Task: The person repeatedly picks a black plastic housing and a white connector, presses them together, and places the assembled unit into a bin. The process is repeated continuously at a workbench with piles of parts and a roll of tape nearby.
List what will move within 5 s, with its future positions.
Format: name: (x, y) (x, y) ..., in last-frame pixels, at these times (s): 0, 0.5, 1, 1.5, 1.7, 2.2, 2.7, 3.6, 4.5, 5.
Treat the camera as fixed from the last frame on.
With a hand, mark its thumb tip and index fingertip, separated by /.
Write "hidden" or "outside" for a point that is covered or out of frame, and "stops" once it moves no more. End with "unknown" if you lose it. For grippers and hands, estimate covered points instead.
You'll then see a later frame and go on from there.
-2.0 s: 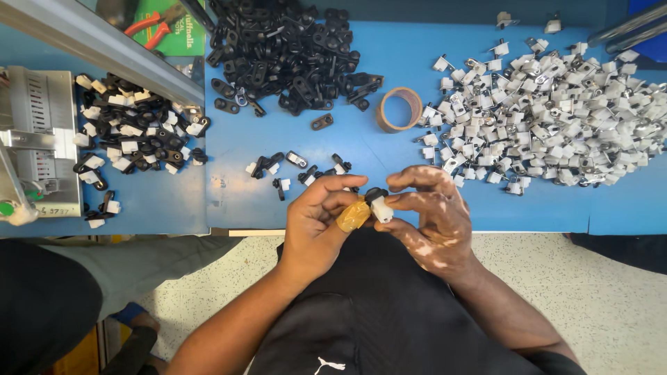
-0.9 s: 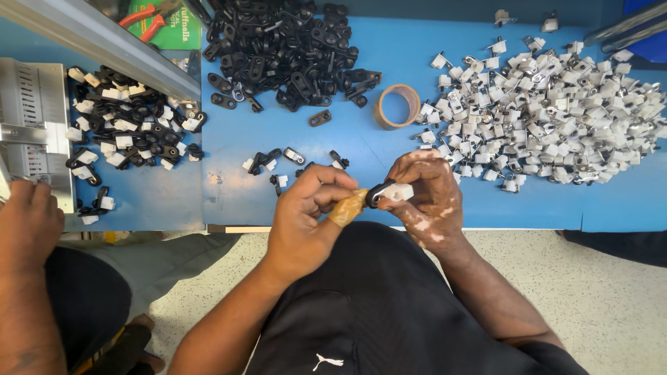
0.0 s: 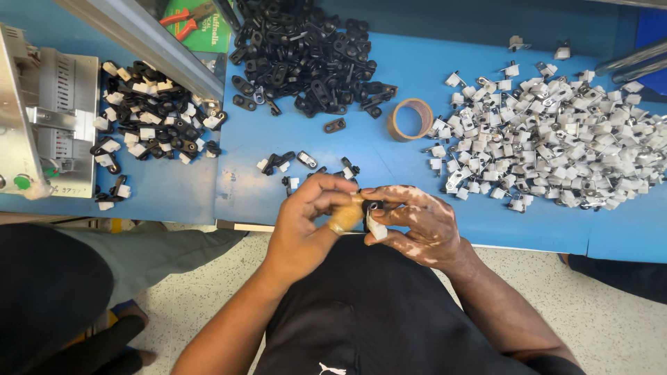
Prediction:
black housing with white connector: (374, 221) (371, 219) (362, 218) (305, 214) (288, 220) (204, 170) (242, 172) hidden (276, 185) (276, 185)
left hand: (354, 218)/(354, 192) (357, 218)/(344, 196) (340, 217)/(352, 187) (281, 216)/(300, 181) (261, 221)/(285, 182) (213, 177)/(200, 157) (256, 178)/(248, 156) (250, 172)/(246, 157) (258, 182)/(258, 173) (229, 181)/(240, 174)
right hand: (370, 238)/(378, 214) (358, 243)/(379, 212) (346, 243)/(371, 205) (391, 197)/(429, 140) (400, 176)/(457, 121) (373, 178)/(411, 132) (397, 189)/(430, 156) (424, 180)/(430, 168) (418, 181)/(423, 169) (419, 180)/(423, 168)

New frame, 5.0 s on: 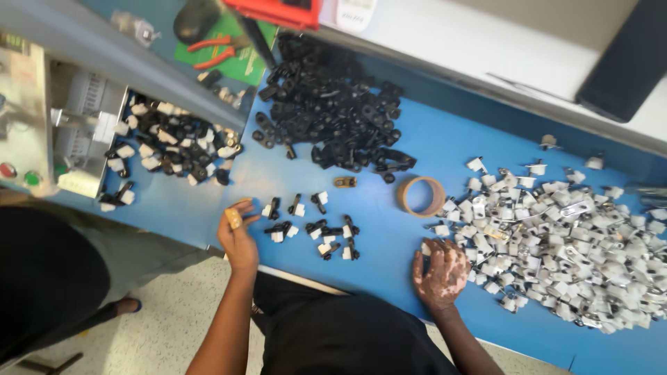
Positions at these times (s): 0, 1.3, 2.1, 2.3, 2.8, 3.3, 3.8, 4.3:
black plastic housing: (345, 182) (375, 249) (360, 264) (361, 274) (362, 301) (371, 303) (381, 305) (380, 308)
white connector with metal tab: (426, 249) (401, 248) (396, 253) (380, 270) (382, 291) (385, 316) (385, 310) (391, 296)
left hand: (237, 208)/(249, 201) (371, 241)/(375, 233) (349, 252)/(363, 246) (349, 258)/(363, 261) (359, 278)/(366, 284) (374, 328)/(369, 305) (361, 304)/(357, 274) (363, 309)/(369, 276)
right hand: (423, 252)/(429, 241) (400, 257)/(399, 242) (386, 265)/(391, 248) (384, 279)/(390, 268) (383, 297)/(378, 299) (384, 321)/(395, 302) (376, 324)/(385, 302) (388, 317)/(399, 294)

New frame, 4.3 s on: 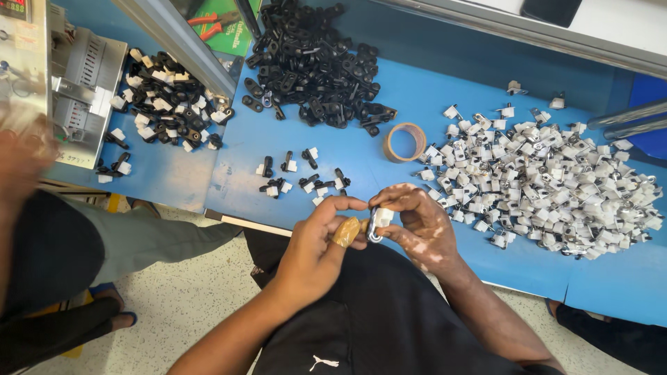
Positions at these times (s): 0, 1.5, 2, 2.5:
left hand: (358, 234)/(360, 203) (184, 142)/(191, 133) outside (29, 81)/(26, 78)

